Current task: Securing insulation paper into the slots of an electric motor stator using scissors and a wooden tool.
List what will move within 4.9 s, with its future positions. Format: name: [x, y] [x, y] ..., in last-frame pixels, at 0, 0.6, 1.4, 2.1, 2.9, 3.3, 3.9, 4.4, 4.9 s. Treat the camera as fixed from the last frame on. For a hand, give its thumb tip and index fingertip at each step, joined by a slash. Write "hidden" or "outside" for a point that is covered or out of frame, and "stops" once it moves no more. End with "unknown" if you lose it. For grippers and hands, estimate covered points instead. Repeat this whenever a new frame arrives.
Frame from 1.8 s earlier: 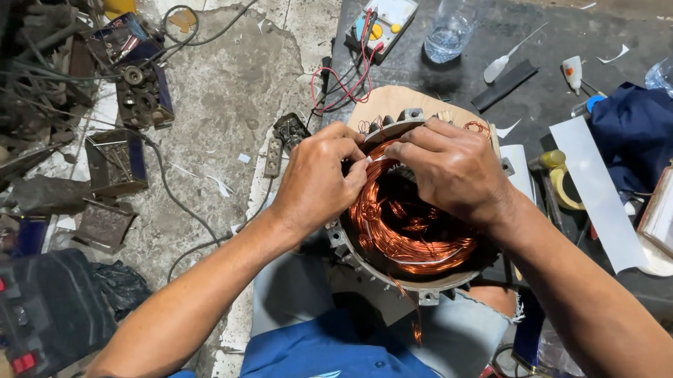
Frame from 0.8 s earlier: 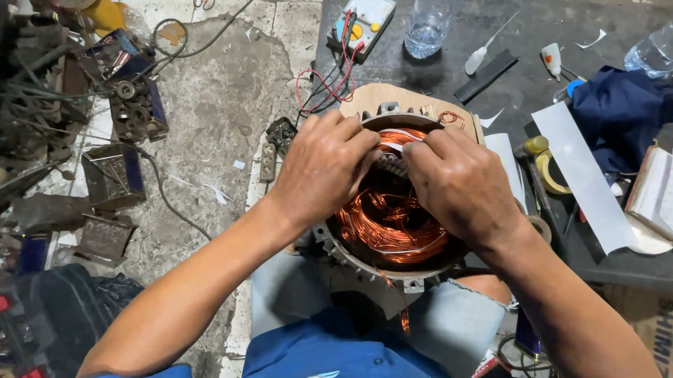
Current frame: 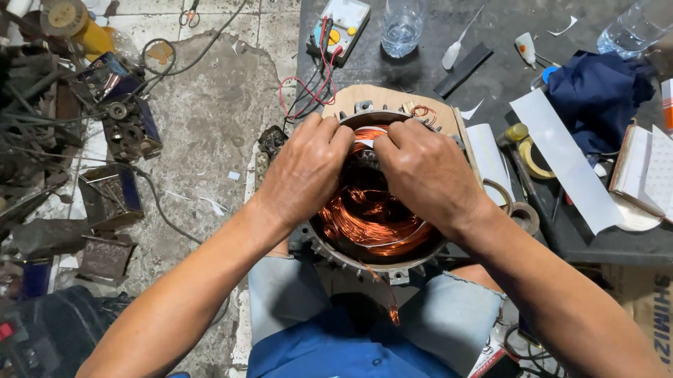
motor stator with copper windings: [379, 193] [380, 194] [381, 193] [378, 190] [387, 182] [390, 176] [366, 187] [364, 190] [359, 192]
white insulation paper strip: [365, 143] [364, 143] [362, 144] [366, 143] [368, 142] [369, 142] [371, 143] [376, 145] [380, 146]
left hand: [337, 139]/[344, 143] [334, 141]/[342, 150] [338, 133]/[341, 149] [343, 129]/[347, 145] [350, 142]/[342, 145] [359, 137]/[348, 141] [347, 134]/[337, 141] [344, 134]/[345, 145] [350, 129]/[358, 138]
right hand: [384, 146]/[392, 157] [383, 142]/[391, 156] [382, 140]/[387, 156] [383, 143]/[393, 156] [397, 139]/[404, 155] [405, 139]/[401, 154] [393, 150]/[391, 139] [386, 140]/[386, 149] [382, 141]/[378, 146]

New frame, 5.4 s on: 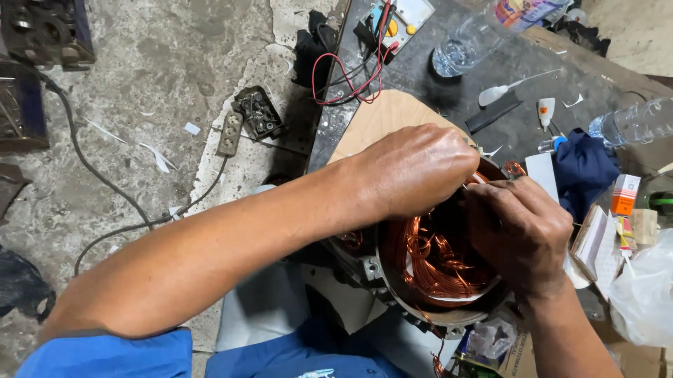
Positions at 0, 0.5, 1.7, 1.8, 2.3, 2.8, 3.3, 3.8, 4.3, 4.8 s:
motor stator with copper windings: [442, 236] [449, 238] [454, 238] [468, 241] [475, 240] [480, 229] [475, 228] [459, 230] [420, 226] [406, 218]
white insulation paper strip: [466, 186] [458, 181] [440, 173] [453, 177] [434, 184] stops
left hand: [440, 165]/[446, 179] [441, 158]/[441, 177] [452, 168]/[442, 179] [453, 175]/[445, 184] [429, 191]/[426, 180] [426, 188]/[410, 205] [429, 189]/[409, 228] [378, 208]/[377, 211] [362, 217]/[353, 188] [353, 211]/[340, 194]
right hand: [473, 187]/[472, 191] [483, 192]/[474, 189] [481, 186]/[468, 197] [507, 191]/[491, 194] [548, 235]/[536, 205] [535, 239]/[519, 213] [526, 238]/[509, 219] [523, 239]/[538, 209] [520, 232]/[535, 213] [519, 225]/[530, 209]

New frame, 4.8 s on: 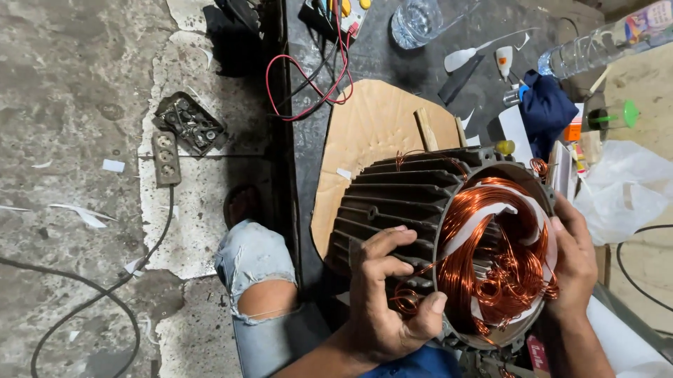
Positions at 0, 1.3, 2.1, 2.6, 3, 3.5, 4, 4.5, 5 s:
motor stator with copper windings: [457, 252] [523, 271] [536, 269] [536, 276] [527, 271] [545, 268] [554, 263] [538, 261] [542, 260]
white insulation paper strip: [475, 219] [506, 206] [512, 209] [516, 211] [495, 213] [490, 196] [479, 200] [462, 218] [470, 211]
left hand: [436, 295]/[407, 273] [518, 222]/[511, 219] [524, 214]/[512, 228] [528, 224]/[520, 230] [528, 214]/[510, 229] [500, 226]/[501, 220] [508, 233]/[502, 232] [505, 233]/[498, 237] [508, 242]/[510, 227]
right hand: [557, 220]/[555, 195] [540, 225]/[543, 225] [551, 208]/[541, 227] [597, 215]/[596, 210] [544, 205]/[549, 227] [606, 222]/[609, 205] [583, 228]/[593, 214] [524, 205]/[530, 221] [544, 222]/[542, 221]

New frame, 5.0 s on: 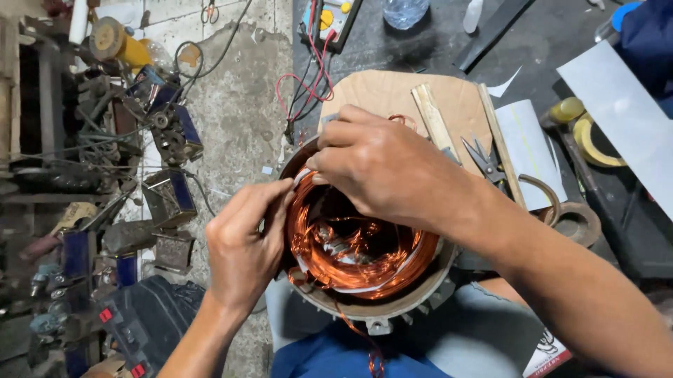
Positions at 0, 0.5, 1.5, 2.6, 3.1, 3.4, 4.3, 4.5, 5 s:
motor stator with copper windings: [364, 226] [365, 215] [336, 224] [303, 217] [314, 222] [343, 232] [364, 235] [365, 232] [358, 230]
large metal scissors: [494, 176] hidden hidden hidden hidden hidden [505, 192] [509, 188] [542, 210]
long thin wooden stick: [502, 147] [502, 147] hidden hidden hidden hidden [489, 158] [492, 154] [513, 197]
white insulation paper strip: [304, 174] [343, 169] stops
left hand: [290, 195]/[293, 182] [290, 227]/[283, 192] [268, 237]/[271, 204] [256, 235]/[259, 204] [267, 235]/[263, 200] [297, 198]/[295, 172] [299, 186]/[306, 175] [314, 180]/[318, 175] [339, 176]/[310, 175]
right hand: [317, 176]/[334, 179] [425, 151]/[409, 113] [405, 162]/[394, 130] [357, 156]/[356, 144] [359, 155]/[353, 145] [486, 136]/[471, 114] [497, 227]/[510, 212] [510, 222]/[516, 217] [543, 236]/[535, 227]

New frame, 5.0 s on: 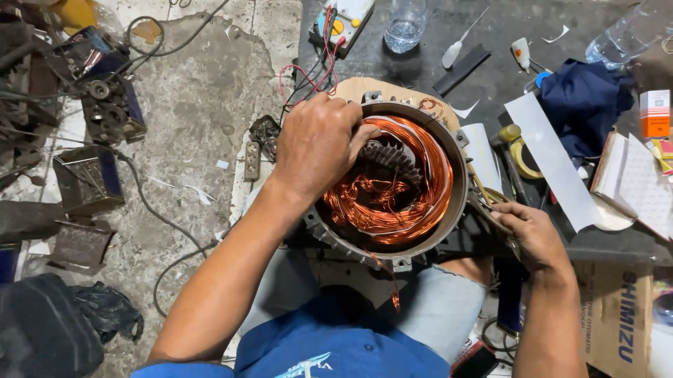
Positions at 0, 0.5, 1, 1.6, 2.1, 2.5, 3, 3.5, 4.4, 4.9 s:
large metal scissors: [486, 205] [485, 190] [494, 178] [560, 174] [541, 184] [493, 162] [456, 139] [449, 141] [438, 131] [435, 125]
long thin wooden stick: [478, 184] [472, 172] stops
left hand: [378, 133]/[351, 129] [380, 127]/[352, 131] [372, 132]/[396, 115] [359, 131]/[393, 113] [378, 122]/[387, 111] [342, 123]/[355, 129] [349, 125]/[355, 129] [344, 124]/[354, 130] [345, 130]/[340, 135] [330, 144]/[329, 137]
right hand: [494, 216]/[487, 211] [504, 206]/[490, 200] [514, 209]/[494, 183] [546, 223]/[547, 207] [530, 225]/[570, 196] [498, 187]/[521, 161] [458, 153]/[490, 138] [459, 151]/[489, 139] [457, 147]/[479, 121] [454, 121]/[473, 111]

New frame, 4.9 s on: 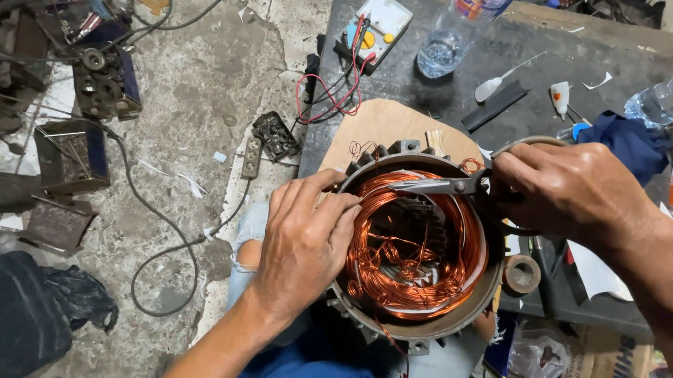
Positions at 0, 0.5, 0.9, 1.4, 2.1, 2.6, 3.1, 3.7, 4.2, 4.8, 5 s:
large metal scissors: [471, 186] [466, 183] [465, 183] [465, 172] [458, 175] [467, 168] [479, 160] [470, 182] [467, 177] stops
left hand: [355, 207]/[356, 200] [356, 201]/[363, 190] [356, 198]/[363, 194] [348, 200]/[364, 193] [346, 237]/[353, 210] outside unknown
right hand: [493, 186]/[518, 182] [483, 182]/[510, 176] [482, 178]/[512, 177] [470, 178]/[502, 166] [477, 173]/[508, 174] [482, 164]/[508, 167] [482, 161]/[521, 172] [490, 187]/[513, 174] [491, 177]/[512, 166] [487, 163]/[505, 165] [488, 164]/[504, 164]

